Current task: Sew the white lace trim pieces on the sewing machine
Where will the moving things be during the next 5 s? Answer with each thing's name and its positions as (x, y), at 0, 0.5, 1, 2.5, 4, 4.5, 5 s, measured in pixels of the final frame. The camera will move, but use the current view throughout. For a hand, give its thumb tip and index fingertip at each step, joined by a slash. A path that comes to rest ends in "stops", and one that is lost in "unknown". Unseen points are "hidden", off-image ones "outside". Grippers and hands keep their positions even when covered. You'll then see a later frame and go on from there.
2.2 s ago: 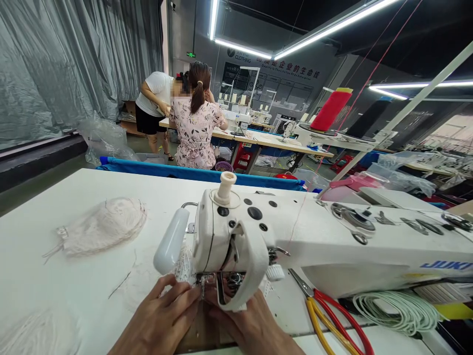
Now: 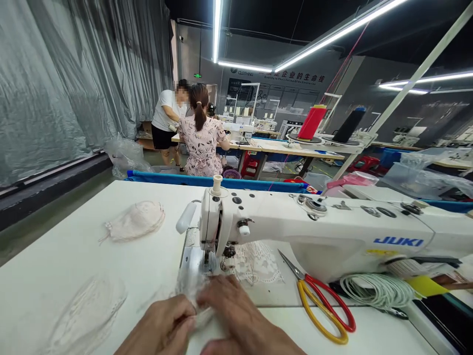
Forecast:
white lace and mesh piece: (194, 301) outside outside outside outside outside outside

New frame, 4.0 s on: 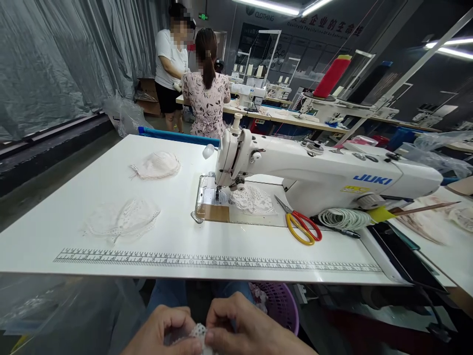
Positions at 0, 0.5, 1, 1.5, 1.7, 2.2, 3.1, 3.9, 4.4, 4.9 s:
white lace and mesh piece: (198, 338) (205, 333) (210, 307) (211, 302) (212, 303) (212, 307) (193, 253) (206, 211) (206, 209) (215, 211)
right hand: (206, 338)/(208, 343) (215, 348)/(213, 343) (224, 304)/(224, 307) (223, 292)/(227, 296) (221, 293)/(226, 296) (219, 303)/(221, 307) (215, 242)/(219, 252) (226, 209)/(219, 208) stops

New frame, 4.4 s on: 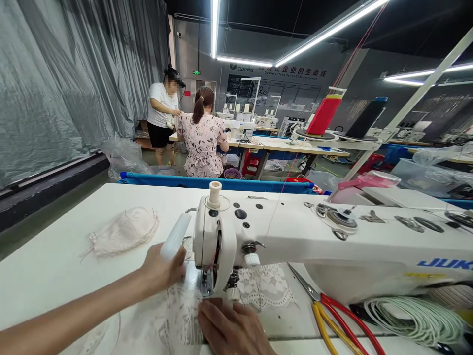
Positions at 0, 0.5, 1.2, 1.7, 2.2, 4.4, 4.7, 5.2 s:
white lace and mesh piece: (181, 314) (194, 323) (191, 320) (191, 313) (192, 306) hidden hidden hidden
right hand: (208, 321)/(202, 320) (208, 315)/(202, 316) (208, 319)/(204, 308) (209, 314)/(204, 299) (220, 311)/(211, 294) unknown

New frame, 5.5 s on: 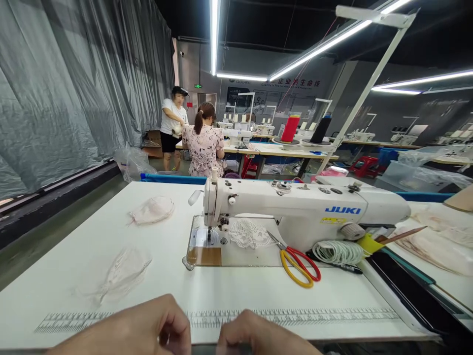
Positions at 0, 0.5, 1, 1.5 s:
white lace and mesh piece: (210, 318) (225, 259) (212, 258) (217, 248)
left hand: outside (211, 255)/(213, 268) (202, 254)/(209, 260) (201, 243)/(211, 242)
right hand: outside (236, 280)/(230, 278) (215, 264)/(215, 250) (224, 243)/(219, 242)

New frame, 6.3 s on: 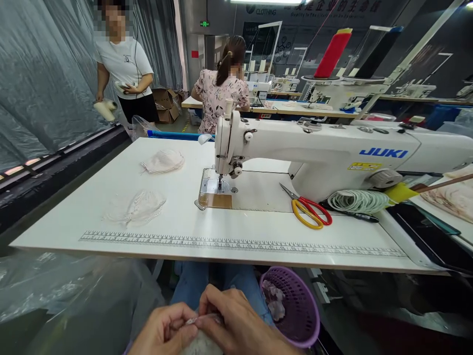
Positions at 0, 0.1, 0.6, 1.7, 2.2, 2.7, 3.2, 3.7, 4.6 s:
white lace and mesh piece: (200, 342) (193, 336) (197, 337) (187, 348) (185, 346) (188, 337) (187, 345) (182, 353) (192, 334)
white scalloped lace piece: (202, 342) (196, 336) (197, 341) (187, 352) (186, 350) (188, 342) (187, 348) outside (192, 336)
left hand: (200, 322)/(198, 336) (193, 318)/(189, 334) (186, 334)/(191, 344) outside (179, 344)/outside (172, 337)/outside (182, 349)/outside (185, 353)/outside (190, 335)/(189, 345)
right hand: (202, 323)/(202, 319) (209, 325)/(203, 319) outside/(194, 309) (199, 350)/(199, 343) outside/(204, 340) (214, 342)/(212, 332) (203, 353)/(203, 340) outside/(196, 348) (195, 339)/(205, 335)

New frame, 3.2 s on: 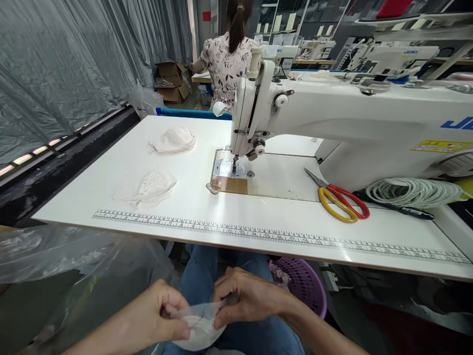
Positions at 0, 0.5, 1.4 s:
white lace and mesh piece: (198, 327) (194, 333) (204, 317)
white scalloped lace piece: (198, 330) (194, 336) (204, 318)
left hand: (194, 331)/(183, 339) (197, 335)/(183, 343) (201, 318)/(200, 324)
right hand: (215, 341)/(215, 323) outside/(207, 328) (206, 324)/(217, 318)

